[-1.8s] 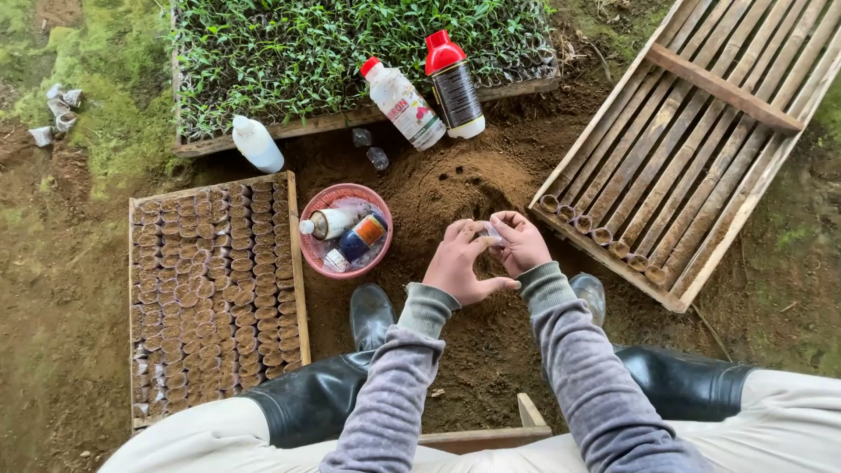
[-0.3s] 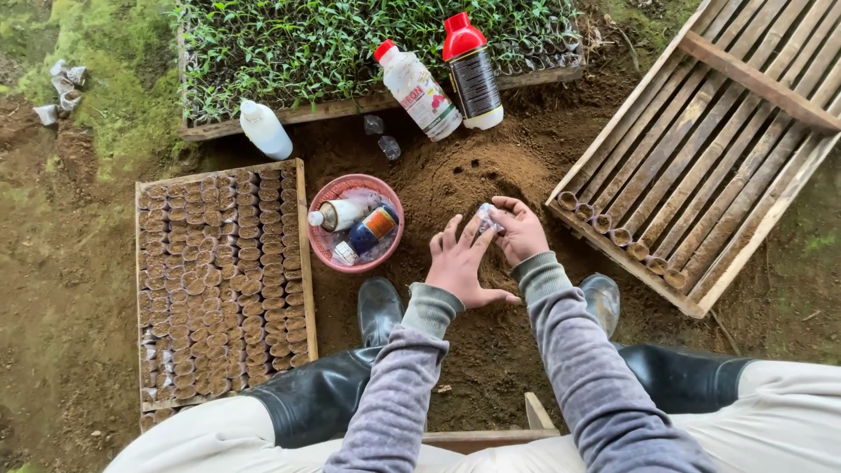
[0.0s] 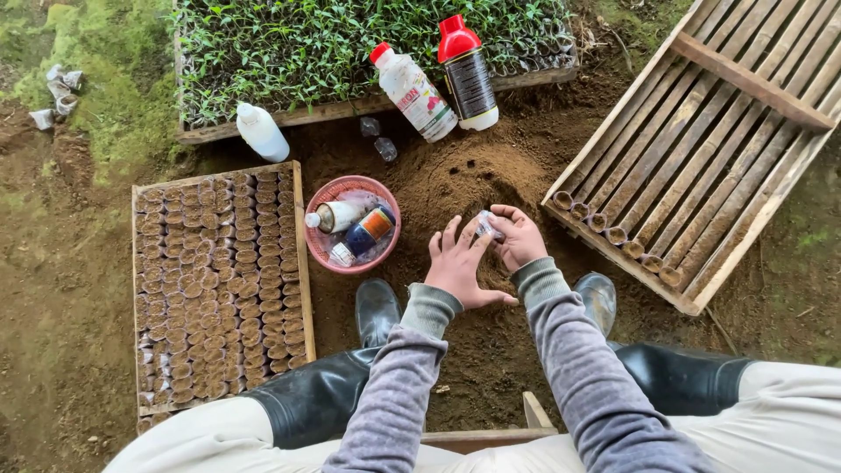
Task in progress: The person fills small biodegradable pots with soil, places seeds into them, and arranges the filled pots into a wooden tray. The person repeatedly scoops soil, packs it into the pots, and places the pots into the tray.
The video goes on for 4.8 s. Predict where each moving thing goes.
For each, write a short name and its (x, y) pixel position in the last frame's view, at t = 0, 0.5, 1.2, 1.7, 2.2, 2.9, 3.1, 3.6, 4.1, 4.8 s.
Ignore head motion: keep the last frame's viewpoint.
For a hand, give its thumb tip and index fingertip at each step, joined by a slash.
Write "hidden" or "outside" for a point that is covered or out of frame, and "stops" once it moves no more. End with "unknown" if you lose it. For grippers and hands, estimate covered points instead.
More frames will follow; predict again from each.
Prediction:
small clear plastic seedling pot: (489, 225) (450, 222) (462, 232) (467, 236) (466, 234) (483, 237) (482, 234) (483, 224) (465, 231) (466, 225)
left hand: (511, 304)/(490, 235) (483, 294)/(453, 234) (476, 293)/(468, 240) (472, 268)/(474, 235) (469, 254)/(475, 241) (478, 262)/(482, 242) (481, 256)/(482, 242) (506, 246)/(469, 198) (478, 219)/(469, 205) (492, 236)/(475, 202)
right hand: (488, 215)/(494, 207) (467, 226)/(462, 202) (486, 253)/(491, 229) (518, 176)/(496, 195) (497, 180)/(478, 212) (483, 226)/(480, 221) (482, 226)/(479, 220) (485, 222)/(483, 214) (477, 232)/(477, 228) (465, 242)/(467, 231)

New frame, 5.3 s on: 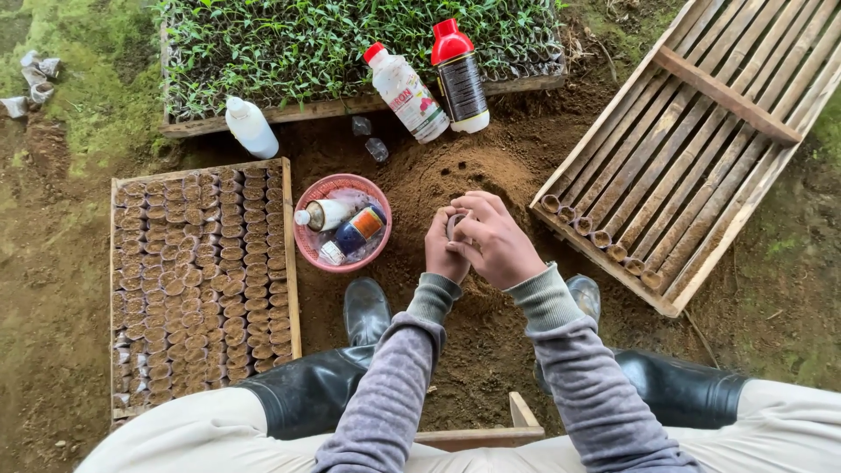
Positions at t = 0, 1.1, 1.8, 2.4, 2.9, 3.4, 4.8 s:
left hand: (471, 221)/(462, 216) (475, 216)/(471, 213) (480, 231)/(477, 225) (458, 217)/(451, 217) (460, 214)/(453, 214) (471, 217)/(463, 214) (475, 231)/(471, 225)
right hand: (450, 245)/(458, 238) (464, 242)/(463, 232) (462, 217)/(463, 211) (466, 251)/(464, 237) (468, 245)/(471, 233) (523, 158)/(503, 172) (514, 165)/(490, 209)

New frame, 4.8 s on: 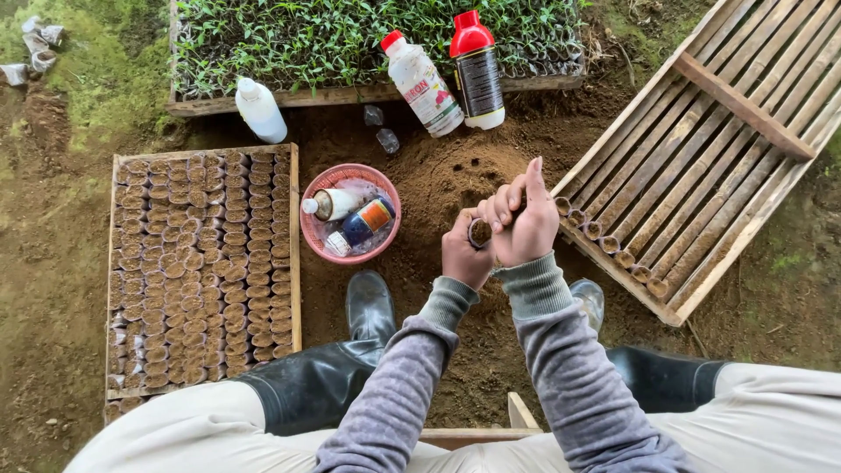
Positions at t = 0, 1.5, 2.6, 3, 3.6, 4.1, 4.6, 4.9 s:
small clear plastic seedling pot: (480, 233) (466, 221) (469, 223) (466, 222) (466, 222) (460, 221) (446, 221) (447, 222)
left hand: (492, 229)/(490, 223) (488, 214)/(470, 191) (483, 217)/(480, 208) (482, 215)/(478, 209) (480, 222)/(477, 208) (478, 216)/(474, 206) (463, 211)/(458, 207) (464, 212)/(459, 208)
right hand: (543, 164)/(515, 208) (462, 236)/(468, 227) (463, 234)/(465, 219) (463, 237)/(468, 223) (457, 244)/(463, 227) (494, 192)/(486, 175) (484, 230)/(485, 232) (470, 250)/(471, 229)

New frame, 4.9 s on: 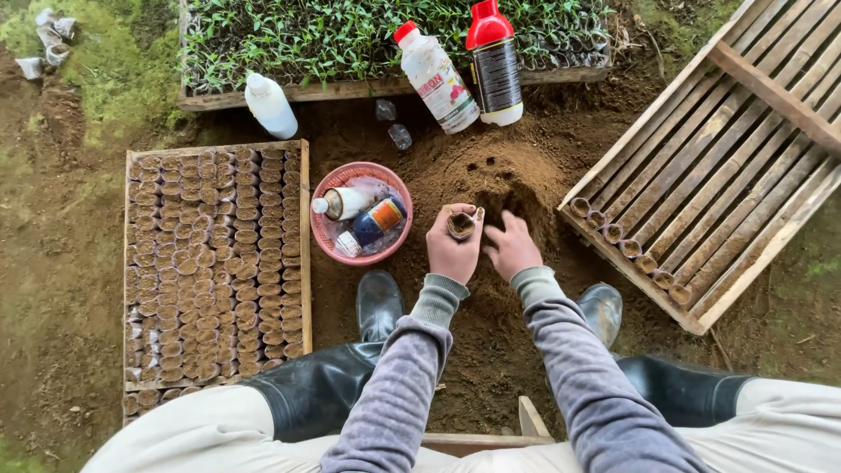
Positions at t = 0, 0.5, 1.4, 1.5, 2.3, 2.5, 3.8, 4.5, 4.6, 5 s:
small clear plastic seedling pot: (460, 226) (467, 226) (491, 237) (492, 239) (493, 245) (494, 245) hidden (509, 248) (515, 252) (532, 263)
left hand: (478, 215)/(473, 211) (483, 218)/(478, 212) (503, 235)/(502, 227) (503, 235)/(504, 229) (506, 239)/(506, 238) (507, 238)/(506, 240) (515, 255)/(509, 248) (529, 259)/(529, 233) (526, 269)/(527, 247) (536, 292)/(535, 266)
right hand: (484, 250)/(486, 228) (492, 247)/(497, 229) (566, 161)/(536, 192) (564, 161)/(533, 198) (554, 170)/(527, 220) (550, 173)/(519, 218) (482, 200)/(496, 190) (502, 263)/(498, 210) (509, 270)/(499, 225) (522, 275)/(510, 242)

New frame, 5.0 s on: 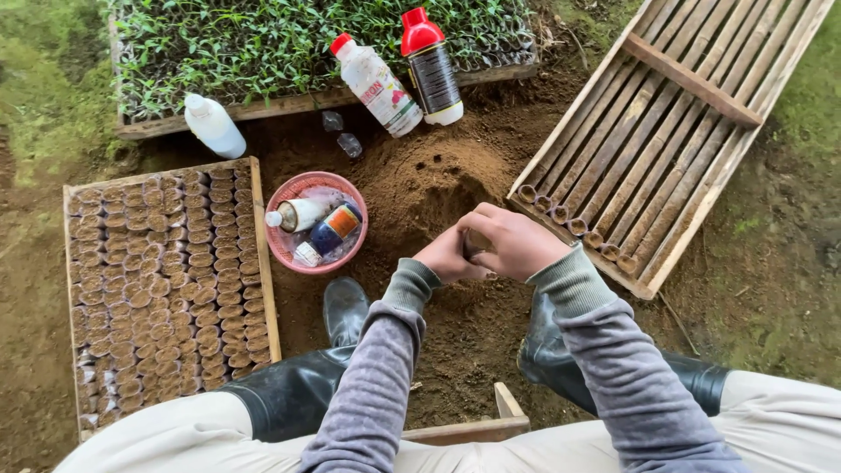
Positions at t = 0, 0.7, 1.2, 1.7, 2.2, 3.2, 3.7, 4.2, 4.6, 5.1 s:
small clear plastic seedling pot: (476, 243) (520, 245) (547, 244) (651, 254) (641, 272) stops
left hand: (487, 273)/(483, 248) (516, 276)/(522, 244) (551, 275)/(556, 214) (546, 292)/(535, 250) (551, 291)/(533, 259) (545, 283)/(531, 255) (520, 267)/(508, 242) (463, 226)/(456, 223) (445, 231)/(438, 224) (433, 230)/(426, 221)
right hand: (473, 258)/(458, 229) (515, 259)/(508, 225) (541, 250)/(534, 233) (634, 264)/(644, 255) (631, 277)/(635, 269) (666, 248)/(664, 254) (551, 230)/(548, 229) (470, 252)/(477, 251) (487, 242)/(489, 234) (439, 242)/(442, 224)

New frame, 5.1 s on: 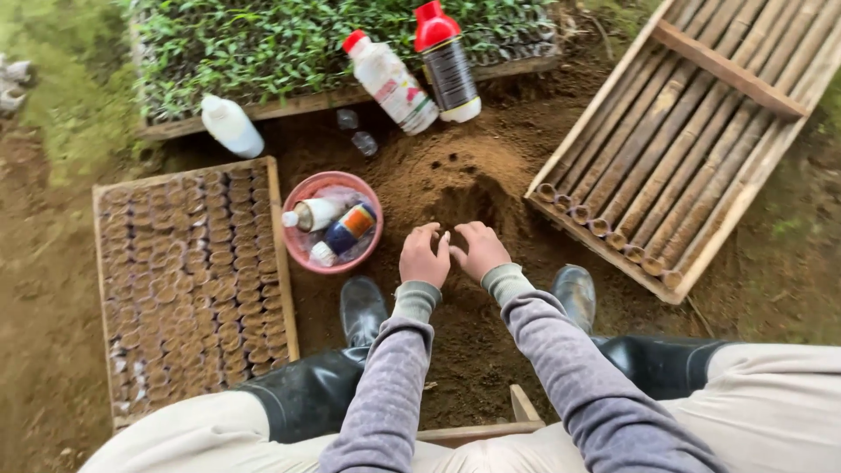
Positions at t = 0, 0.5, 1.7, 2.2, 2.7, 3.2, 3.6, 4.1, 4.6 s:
small clear plastic seedling pot: (364, 143) (364, 143) (402, 137) (465, 191) (467, 211) (468, 207) (472, 210) (466, 211) (461, 216)
left hand: (446, 236)/(439, 227) (400, 198)/(366, 181) (413, 187)/(403, 152) (456, 215)/(460, 207) (446, 230)/(453, 222) (455, 215)/(454, 206) (459, 219)/(453, 206) (451, 213)/(446, 204) (447, 214)/(443, 202)
right hand: (452, 248)/(456, 228) (443, 254)/(460, 234) (443, 253)/(459, 239) (485, 194)/(483, 167) (471, 240)/(471, 227) (465, 232)/(463, 217) (466, 238)/(474, 203) (460, 245)/(462, 214) (456, 237)/(462, 231)

